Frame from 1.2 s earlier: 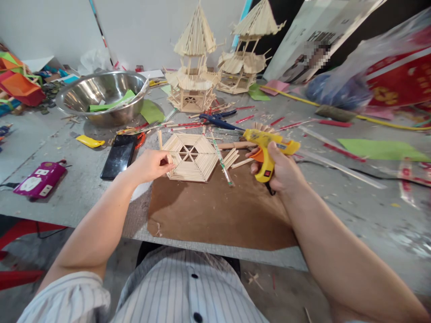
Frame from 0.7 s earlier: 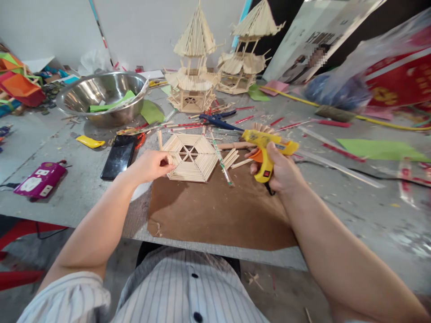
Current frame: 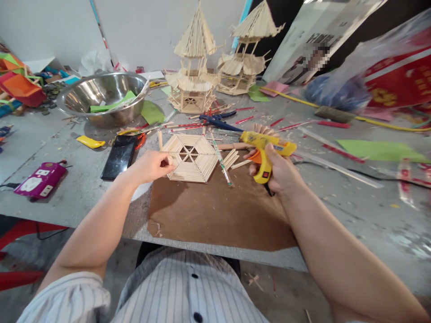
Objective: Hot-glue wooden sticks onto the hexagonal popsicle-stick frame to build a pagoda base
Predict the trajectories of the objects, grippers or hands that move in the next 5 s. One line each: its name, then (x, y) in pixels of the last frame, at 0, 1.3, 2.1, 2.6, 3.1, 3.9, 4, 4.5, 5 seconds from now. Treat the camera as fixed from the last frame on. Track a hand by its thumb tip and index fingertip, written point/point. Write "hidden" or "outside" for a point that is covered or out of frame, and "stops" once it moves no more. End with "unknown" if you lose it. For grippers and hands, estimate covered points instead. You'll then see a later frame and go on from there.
left hand: (173, 168)/(169, 171) (174, 168)/(169, 171) (173, 168)/(169, 171) (173, 167)/(169, 171) (173, 168)/(169, 171) (178, 169)/(172, 167) (179, 166)/(173, 163) (191, 181)/(197, 175) (210, 181)/(209, 175)

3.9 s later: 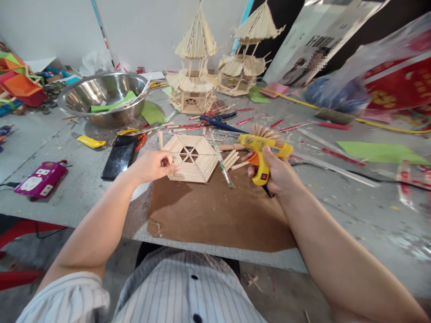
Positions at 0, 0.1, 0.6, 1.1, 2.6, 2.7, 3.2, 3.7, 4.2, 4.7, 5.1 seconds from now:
yellow hot glue gun: (263, 149) (263, 149) (263, 148) (263, 148) (263, 148) (263, 148) (269, 145) (270, 145) (276, 142) (270, 147) (253, 162)
chopsticks in green-printed wrapper: (222, 163) (222, 163) (222, 163) (222, 163) (222, 181) (224, 188) (219, 196) stops
short wooden stick pair: (229, 158) (229, 158) (229, 158) (229, 158) (229, 158) (229, 158) (229, 158) (232, 156) (234, 154) (186, 145) (188, 151)
left hand: (178, 169)/(172, 167) (179, 166)/(173, 164) (192, 181)/(197, 176) (210, 182)/(210, 175) (189, 179)/(194, 158) (186, 179)/(194, 157) (199, 169)/(200, 158) (237, 170)/(239, 164) (242, 167)/(241, 166) (198, 148)/(194, 148) (186, 147)/(187, 150)
right hand: (265, 147)/(252, 151) (264, 147)/(252, 151) (265, 146)/(252, 151) (263, 147)/(250, 152) (263, 147)/(251, 151) (264, 146)/(251, 151) (269, 143)/(255, 151) (272, 143)/(255, 151) (283, 139)/(262, 149) (270, 150)/(253, 155) (247, 169)/(238, 169)

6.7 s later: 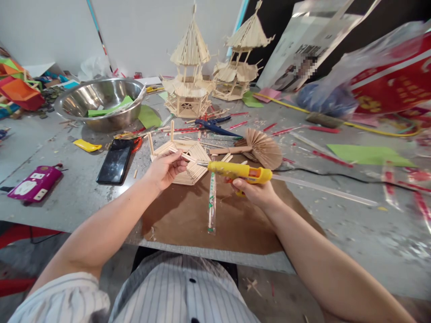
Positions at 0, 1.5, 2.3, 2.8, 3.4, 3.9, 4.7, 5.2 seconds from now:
yellow hot glue gun: (240, 172) (244, 171) (244, 171) (233, 166) (188, 167) stops
short wooden stick pair: (186, 157) (184, 156) (184, 155) (174, 148) (148, 148) stops
left hand: (180, 152)/(184, 152) (181, 152)/(185, 153) (182, 152)/(184, 154) (175, 143)/(173, 143) (153, 155)/(152, 155) (153, 157)/(152, 159) stops
right hand: (231, 181)/(229, 179) (232, 180)/(231, 177) (232, 180)/(232, 177) (223, 174)/(222, 175) (181, 175)/(186, 178) (176, 176)/(182, 177) stops

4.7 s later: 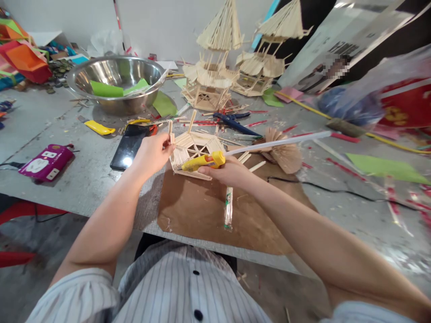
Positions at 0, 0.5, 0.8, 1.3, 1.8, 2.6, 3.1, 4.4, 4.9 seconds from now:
yellow hot glue gun: (205, 161) (205, 161) (204, 161) (206, 161) (209, 162) (245, 168) (253, 166) (259, 164) (260, 164)
short wooden stick pair: (171, 135) (171, 136) (171, 136) (171, 136) (171, 139) (177, 153) stops
left hand: (175, 146)/(173, 148) (174, 147)/(173, 147) (174, 147)/(174, 148) (174, 148)/(174, 148) (176, 151)/(174, 152) (179, 157)/(175, 159) stops
right hand: (198, 169)/(200, 169) (197, 168)/(199, 169) (197, 169)/(199, 169) (198, 169)/(200, 169) (201, 169)/(206, 173) (240, 169)/(237, 178) (248, 167)/(242, 176) (255, 164)/(249, 172) (255, 164)/(249, 171)

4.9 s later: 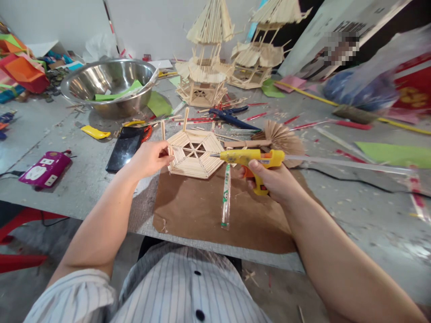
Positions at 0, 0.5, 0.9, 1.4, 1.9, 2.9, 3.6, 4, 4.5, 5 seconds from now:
yellow hot glue gun: (254, 160) (267, 149) (286, 144) (281, 144) (273, 144) (272, 146) (267, 148) stops
right hand: (248, 160)/(245, 168) (274, 139)/(256, 151) (304, 135)/(277, 147) (296, 138)/(268, 149) (286, 139)/(258, 153) (288, 139)/(257, 154) (280, 142)/(254, 154) stops

